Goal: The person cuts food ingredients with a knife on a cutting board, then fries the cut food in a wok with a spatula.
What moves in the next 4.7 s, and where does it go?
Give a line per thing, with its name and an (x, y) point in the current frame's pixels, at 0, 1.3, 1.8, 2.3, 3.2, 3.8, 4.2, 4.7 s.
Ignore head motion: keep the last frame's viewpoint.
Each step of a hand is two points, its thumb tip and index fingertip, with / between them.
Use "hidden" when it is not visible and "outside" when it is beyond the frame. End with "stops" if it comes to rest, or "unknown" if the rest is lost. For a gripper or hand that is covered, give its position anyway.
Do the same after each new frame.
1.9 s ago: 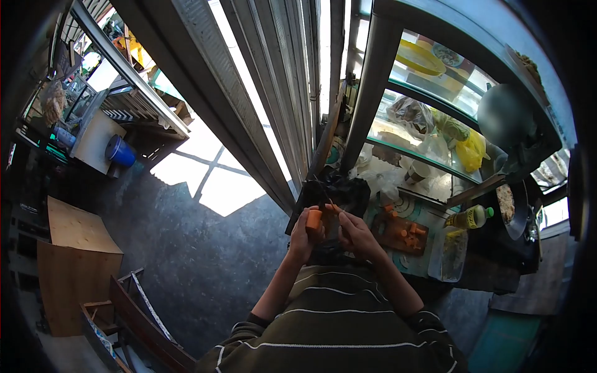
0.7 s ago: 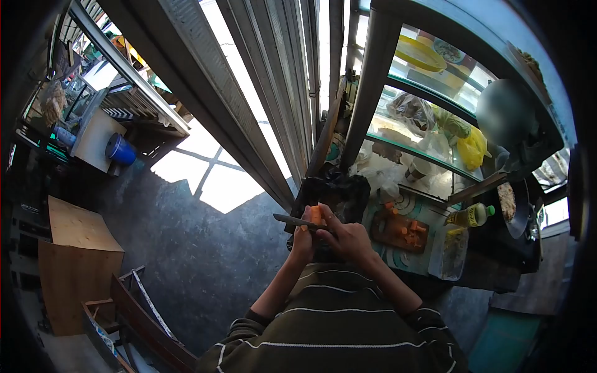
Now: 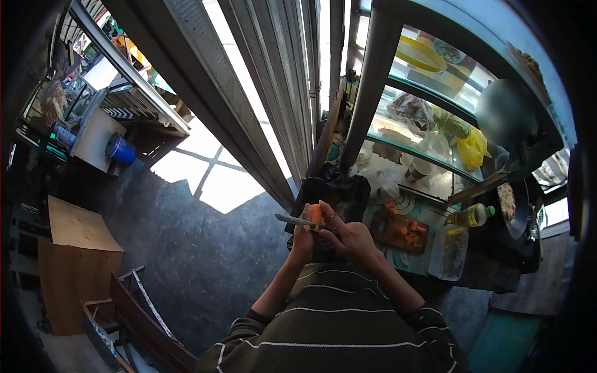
knife with wooden handle: (303, 222) (306, 213) (322, 195) (310, 215) (302, 222) (309, 206) (323, 196) (320, 207)
left hand: (303, 206)/(319, 213) (305, 213)/(320, 211) (297, 205)/(315, 207) (294, 207)/(308, 204) (303, 206)/(321, 212) (303, 211)/(320, 210) (301, 207)/(314, 210) (324, 211)/(311, 208)
right hand: (324, 232)/(327, 201) (325, 229)/(324, 203) (335, 208)/(320, 204) (326, 229)/(333, 201) (319, 232)/(323, 203) (326, 221)/(322, 204) (340, 214)/(334, 198) (336, 224)/(333, 201)

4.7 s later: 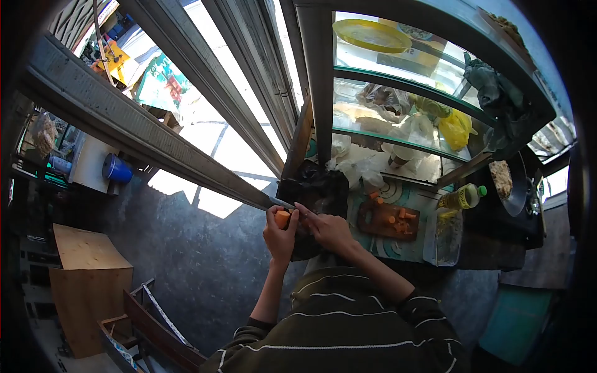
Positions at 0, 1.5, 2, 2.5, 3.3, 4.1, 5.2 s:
carrot chunk: (282, 219) (380, 219) stops
knife with wooden handle: (292, 208) (417, 230) stops
metal spatula with black handle: hidden (541, 207) (541, 207) (559, 195) (526, 195) (543, 206) (522, 190)
left hand: (295, 212)/(283, 210) (384, 227)/(379, 216) (409, 238)/(403, 235) (414, 235)/(409, 231) (405, 245)/(398, 241) (401, 234)/(393, 230) (400, 244)/(393, 241)
right hand: (309, 224)/(304, 202) (515, 251)/(519, 246) (545, 227)/(545, 230) (567, 221)/(568, 225) (540, 212)/(542, 213) (557, 227)/(560, 231) (538, 209)/(540, 212)

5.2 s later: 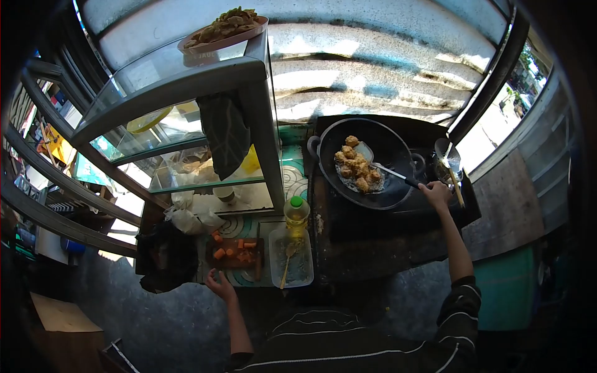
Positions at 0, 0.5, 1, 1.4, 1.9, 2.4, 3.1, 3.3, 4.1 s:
metal spatula with black handle: (392, 173) (396, 170) (417, 161) (393, 171) (389, 162) (406, 155) (408, 190) (416, 186) (408, 184)
right hand: (422, 185)/(432, 186) (435, 187)/(446, 186) (450, 180)/(459, 180) (423, 185)/(432, 186) (424, 178)/(435, 176) (435, 175)/(444, 178) (441, 203)/(450, 203) (447, 201)/(456, 204) (445, 195)/(448, 206)

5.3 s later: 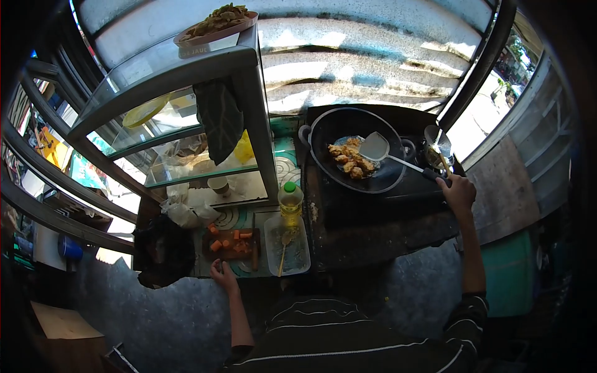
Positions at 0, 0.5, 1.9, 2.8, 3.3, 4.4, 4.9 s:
metal spatula with black handle: (406, 163) (395, 164) (388, 170) (394, 164) (382, 159) (381, 170) (379, 173)
right hand: (439, 179)/(450, 182) (422, 185)/(433, 188) (423, 184)/(435, 183) (425, 184)/(435, 188) (409, 181)/(420, 185) (416, 190)/(426, 191) (414, 195)/(425, 195)

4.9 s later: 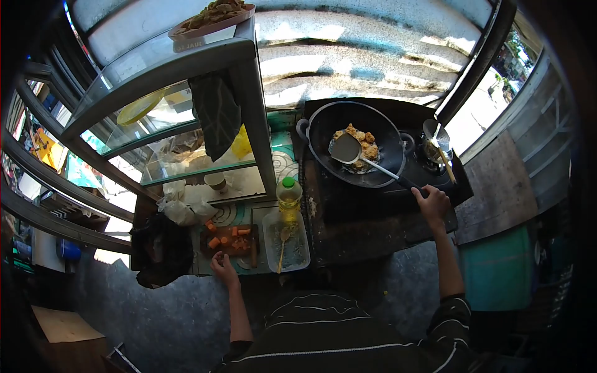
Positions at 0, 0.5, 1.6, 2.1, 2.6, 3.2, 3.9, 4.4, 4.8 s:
metal spatula with black handle: (380, 168) (402, 162) (390, 168) (385, 164) (402, 160) (402, 164) (388, 162) (398, 152) (401, 152)
right hand: (415, 189)/(425, 190) (432, 189)/(441, 188) (424, 192)/(433, 194) (420, 183)/(431, 182) (434, 186)/(442, 186) (434, 191)/(443, 192) (420, 186)/(428, 186) (426, 179)/(434, 179) (432, 180)/(440, 181)

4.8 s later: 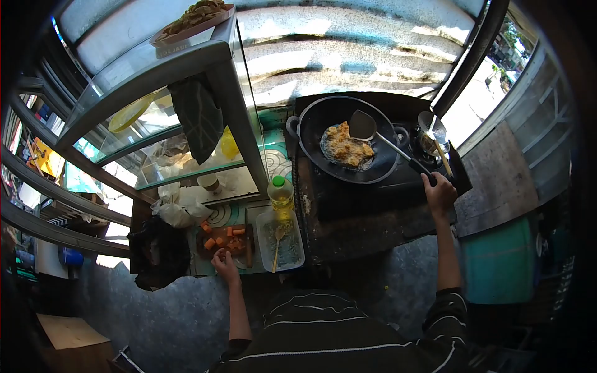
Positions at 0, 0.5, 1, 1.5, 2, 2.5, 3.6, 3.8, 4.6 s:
metal spatula with black handle: (394, 146) (392, 152) (382, 143) (375, 142) (370, 147) (378, 149) (368, 160) (380, 156) (407, 155)
right hand: (426, 174)/(435, 175) (423, 178)/(431, 179) (415, 171)/(423, 170) (405, 165)/(415, 166) (404, 166)/(414, 165) (418, 169)/(428, 167) (406, 182)/(416, 182) (418, 183)/(428, 183) (433, 178)/(442, 179)

